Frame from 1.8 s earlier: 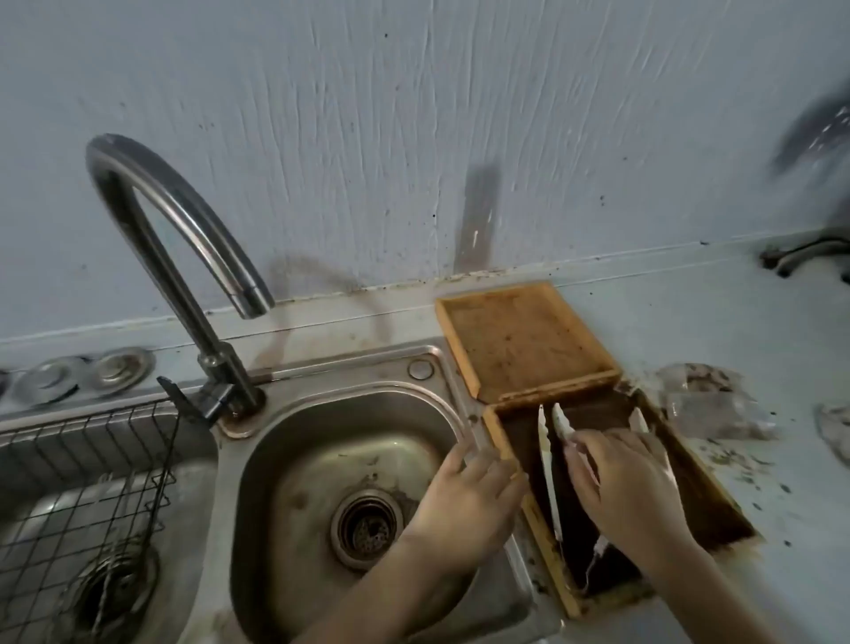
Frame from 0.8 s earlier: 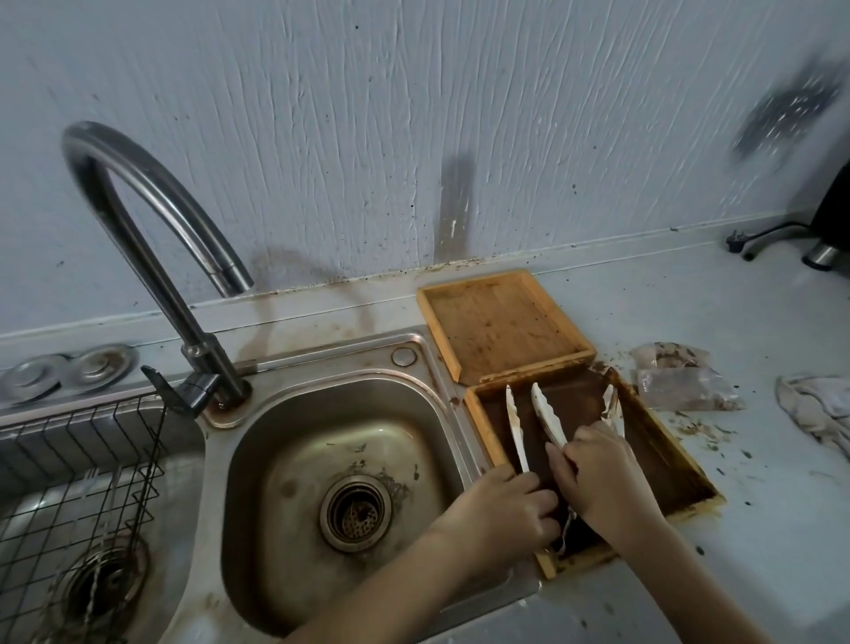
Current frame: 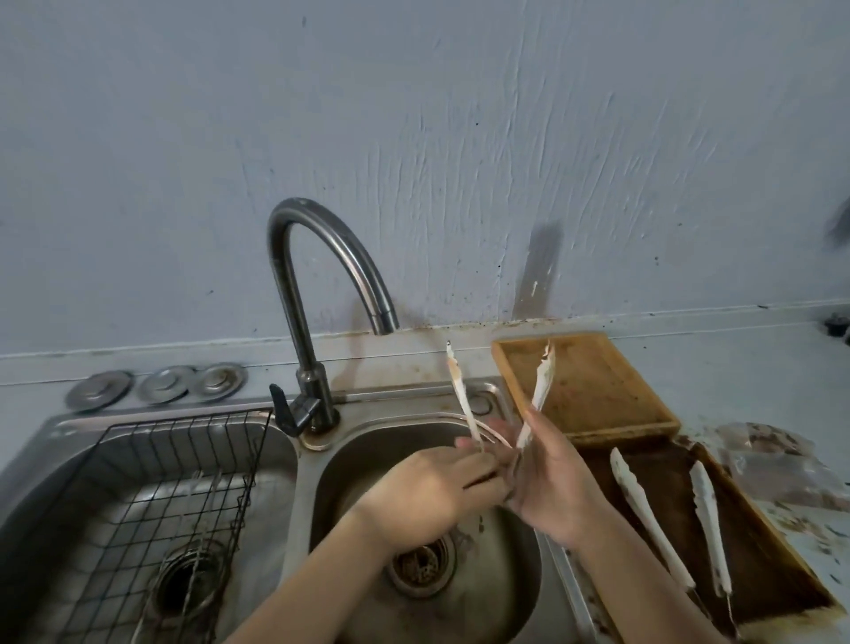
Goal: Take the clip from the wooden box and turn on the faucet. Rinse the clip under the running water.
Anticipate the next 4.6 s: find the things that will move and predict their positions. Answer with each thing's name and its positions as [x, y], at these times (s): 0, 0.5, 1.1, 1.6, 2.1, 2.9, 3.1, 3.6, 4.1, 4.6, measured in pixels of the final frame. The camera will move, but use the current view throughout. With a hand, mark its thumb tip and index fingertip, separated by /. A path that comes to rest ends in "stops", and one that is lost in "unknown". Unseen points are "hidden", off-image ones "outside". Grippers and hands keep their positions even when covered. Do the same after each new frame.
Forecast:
white plastic tongs: [502, 418] [425, 405] [418, 416] [421, 417] [425, 416] [426, 420] [425, 420] [407, 424] [407, 431] [425, 444]
left hand: [486, 483]/[492, 489] [316, 413]/[318, 385] [291, 421]/[287, 404] [290, 425]/[285, 409] [291, 424]/[288, 409] [288, 429]/[285, 414] [290, 428]/[287, 413] [374, 445]/[383, 435] [394, 436]/[396, 456] [431, 457]/[429, 475]
right hand: [514, 408]/[477, 418] [402, 411]/[389, 400] [386, 432]/[378, 408] [390, 432]/[383, 408] [395, 430]/[386, 407] [397, 434]/[386, 411] [395, 435]/[385, 412] [378, 428]/[367, 416] [376, 447]/[358, 436] [425, 454]/[403, 470]

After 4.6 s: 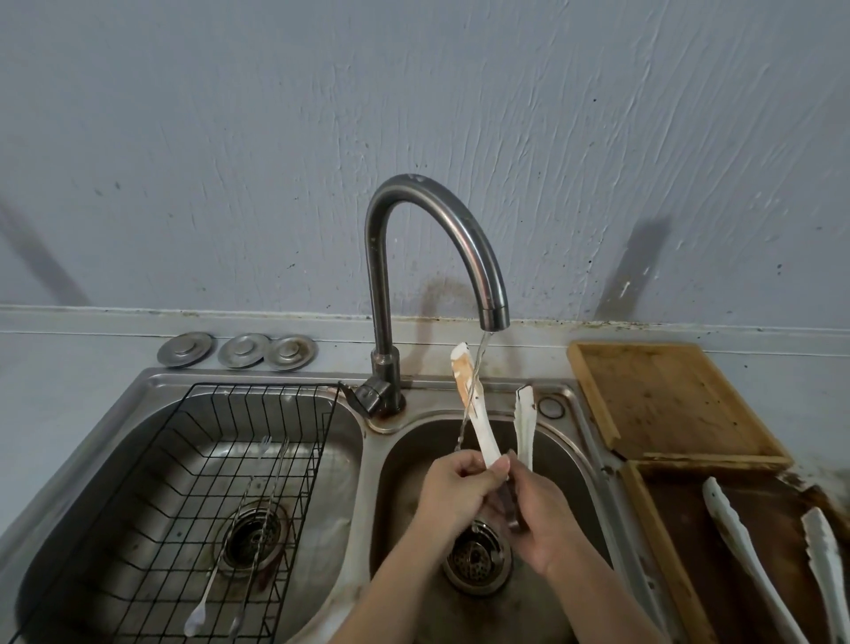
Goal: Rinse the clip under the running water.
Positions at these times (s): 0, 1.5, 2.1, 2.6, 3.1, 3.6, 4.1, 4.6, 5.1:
white plastic tongs: [502, 445] [526, 479] [531, 475] [568, 482] [533, 485] [542, 491] [543, 477] [549, 457] [546, 453]
left hand: [510, 460]/[507, 479] [459, 438]/[471, 460] [472, 444]/[475, 451] [456, 432]/[482, 456] [487, 448]/[467, 435] [470, 444]/[475, 430] [446, 415]/[456, 415] [465, 447]/[462, 435] [451, 446]/[475, 406]
right hand: [500, 455]/[475, 468] [533, 495]/[542, 493] [534, 489]/[546, 484] [568, 497]/[585, 489] [544, 538]/[547, 534] [553, 539]/[554, 543] [550, 500]/[562, 499] [574, 463]/[573, 461] [581, 452]/[606, 466]

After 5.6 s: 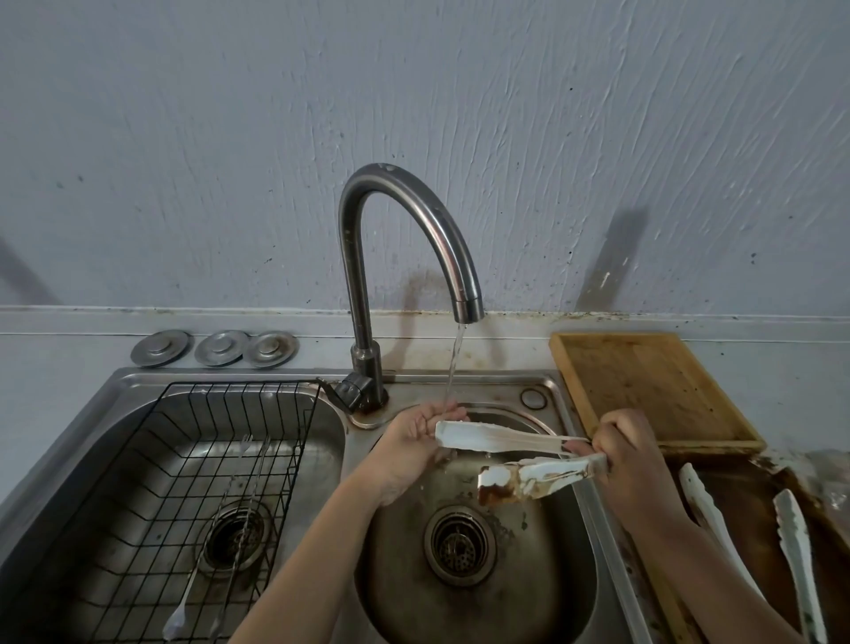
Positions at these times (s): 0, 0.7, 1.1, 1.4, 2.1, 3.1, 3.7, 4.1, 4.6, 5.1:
white plastic tongs: [542, 457] [496, 423] [487, 451] [491, 453] [504, 456] [527, 422] [461, 419] [464, 429] [452, 421] [448, 422]
left hand: [455, 448]/[459, 407] [456, 399]/[449, 392] [456, 441]/[445, 408] [442, 425]/[436, 409] [389, 353]/[422, 401] [413, 407]/[408, 388] [463, 419]/[470, 430] [471, 428]/[474, 439] [433, 411]/[460, 406] [451, 427]/[472, 426]
right hand: [572, 452]/[595, 455] [504, 445]/[525, 446] [481, 462]/[509, 472] [470, 465]/[492, 472] [478, 472]/[523, 485] [516, 427]/[519, 434] [464, 435]/[467, 425] [470, 452]/[473, 442] [457, 441]/[457, 462] [458, 413]/[470, 461]

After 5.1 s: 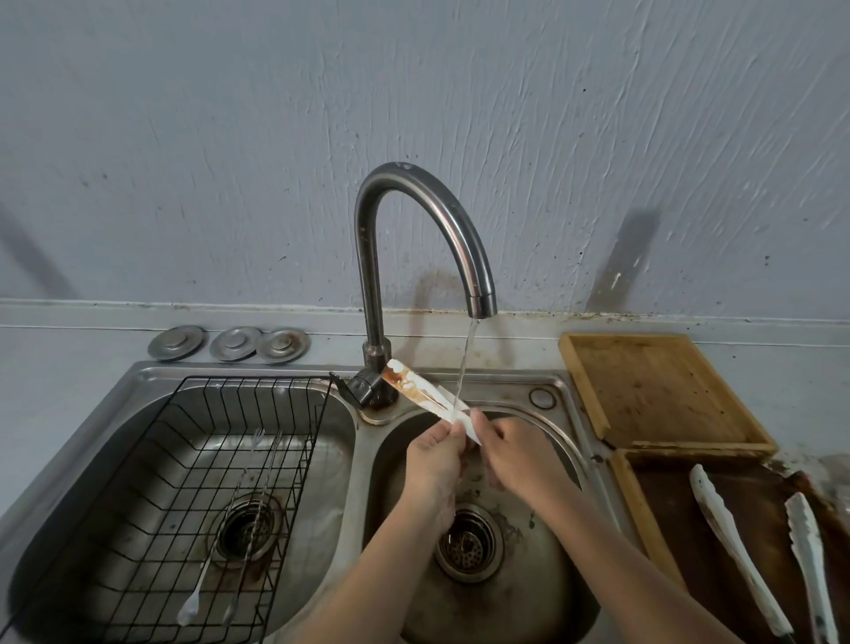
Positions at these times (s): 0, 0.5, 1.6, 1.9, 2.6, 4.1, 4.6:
white plastic tongs: [458, 418] [471, 424] [508, 443] [516, 449] [525, 442] stops
left hand: [461, 423]/[482, 422] [452, 403]/[469, 420] [462, 434]/[475, 457] [448, 435]/[471, 462] [430, 420]/[461, 453] [445, 408]/[453, 408] [434, 398]/[451, 420]
right hand: [469, 409]/[480, 456] [488, 413]/[504, 454] [524, 430]/[549, 456] [533, 437]/[565, 472] [547, 438]/[569, 466] [544, 454]/[561, 475] [531, 463]/[545, 426]

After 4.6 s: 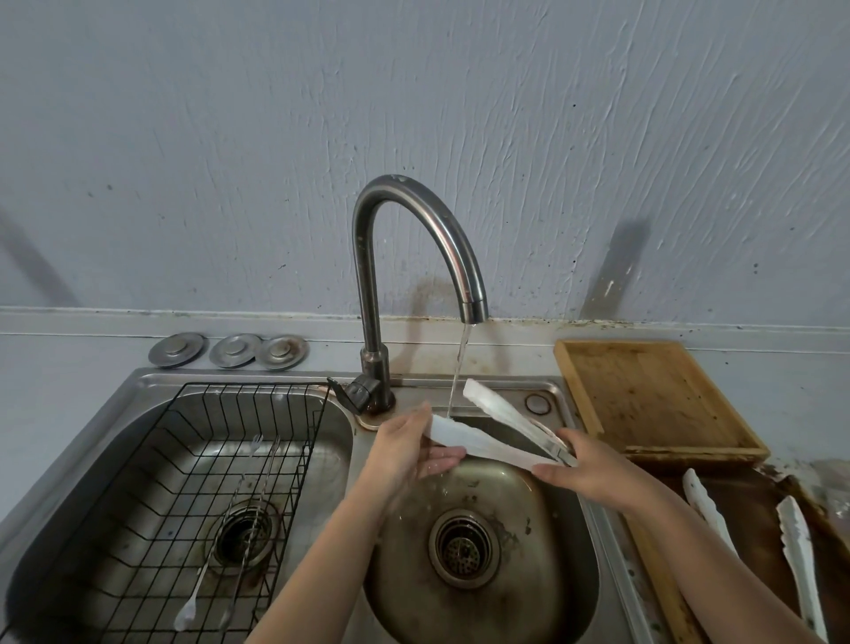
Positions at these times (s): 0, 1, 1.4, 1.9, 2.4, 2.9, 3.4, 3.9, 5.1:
white plastic tongs: [521, 444] [529, 454] [502, 450] [505, 461] [480, 456] [498, 498] [490, 488] [479, 459] [440, 426]
left hand: [429, 403]/[446, 425] [460, 448]/[455, 458] [430, 393]/[431, 405] [428, 403]/[424, 416] [435, 399]/[428, 419] [465, 435]/[473, 428] [470, 418]/[471, 426] [408, 410]/[416, 418] [412, 482]/[425, 489]
right hand: [526, 467]/[540, 431] [549, 483]/[567, 467] [495, 457]/[501, 473] [495, 463]/[511, 483] [458, 447]/[461, 419] [493, 419]/[462, 469] [468, 410]/[458, 470] [481, 429]/[467, 420] [453, 389]/[449, 358]

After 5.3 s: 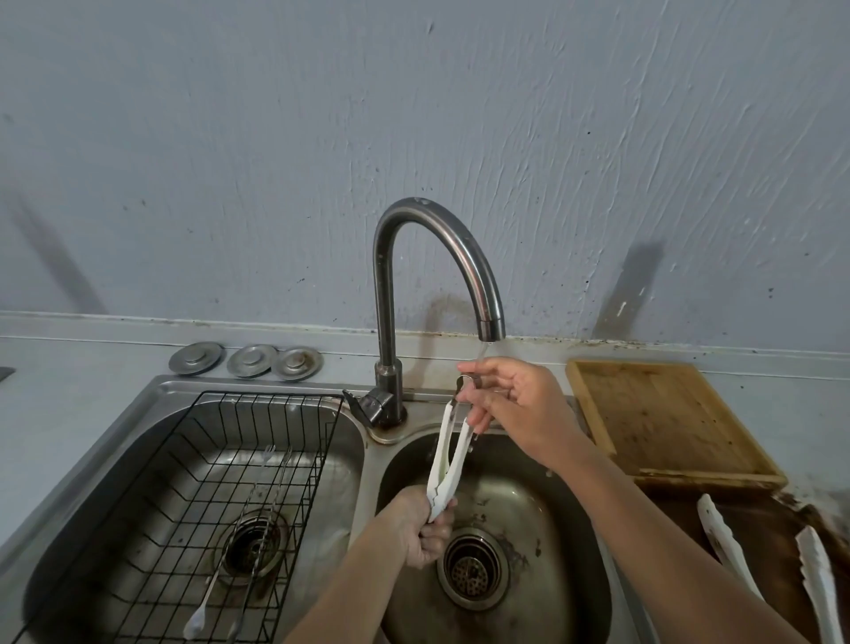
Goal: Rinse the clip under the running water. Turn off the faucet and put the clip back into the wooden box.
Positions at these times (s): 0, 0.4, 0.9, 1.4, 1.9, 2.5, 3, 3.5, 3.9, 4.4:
white plastic tongs: [453, 442] [464, 439] [472, 445] [483, 440] [504, 483] [513, 536] [682, 444] [680, 431] [664, 418] [663, 421]
metal faucet lever handle: [361, 406] [361, 406] [358, 406] [365, 394] [364, 387] [367, 388] [364, 400] stops
left hand: [437, 509]/[450, 510] [401, 471]/[418, 495] [374, 409]/[364, 426] [359, 396]/[357, 394] [366, 395]/[361, 386] [370, 397]/[361, 387] [548, 438]/[539, 414] [630, 499]/[636, 498] [623, 507]/[636, 490] [629, 542]/[653, 508]
right hand: [463, 392]/[458, 366] [473, 443]/[481, 387] [475, 455]/[480, 460] [498, 441]/[499, 476] [510, 481]/[510, 494] [519, 540]/[529, 542] [662, 441]/[692, 431] [667, 431]/[687, 423] [679, 423]/[687, 408] [730, 576]/[751, 600]

